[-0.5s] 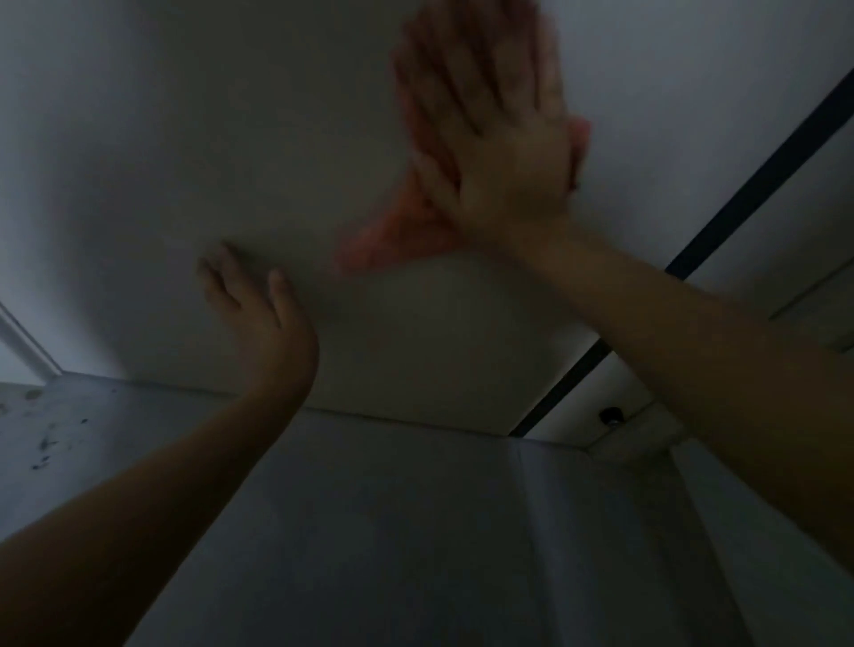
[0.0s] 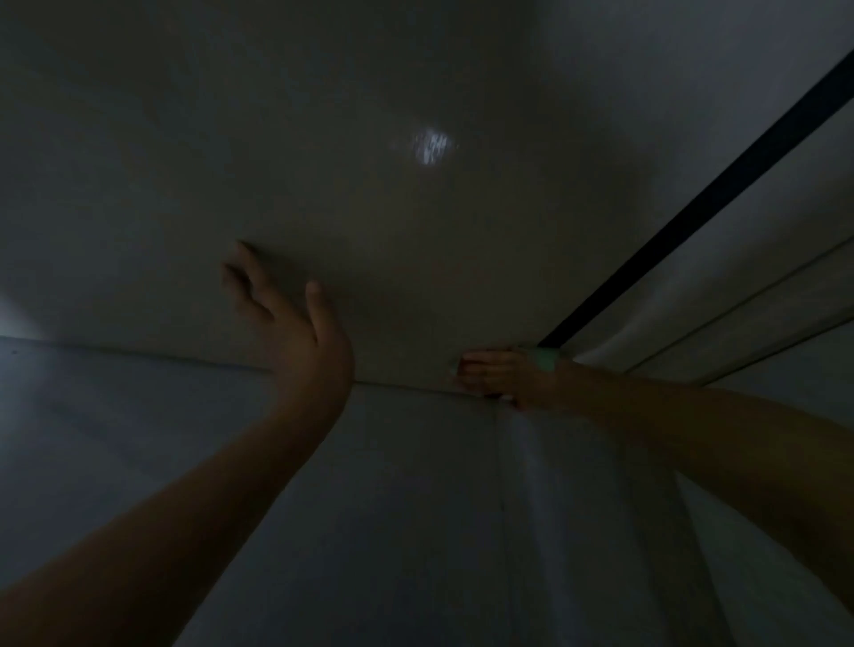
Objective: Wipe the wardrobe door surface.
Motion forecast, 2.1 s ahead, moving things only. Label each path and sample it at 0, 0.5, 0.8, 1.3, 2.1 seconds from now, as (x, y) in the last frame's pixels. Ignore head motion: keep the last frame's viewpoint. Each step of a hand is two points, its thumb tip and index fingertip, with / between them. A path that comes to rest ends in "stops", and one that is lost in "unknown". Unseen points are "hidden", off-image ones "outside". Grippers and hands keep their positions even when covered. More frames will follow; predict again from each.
pink cleaning cloth: (456, 292) (486, 386) (288, 445) hidden hidden
left hand: (308, 283)/(237, 253) (294, 303)/(243, 267) (162, 355)/(178, 328) unknown

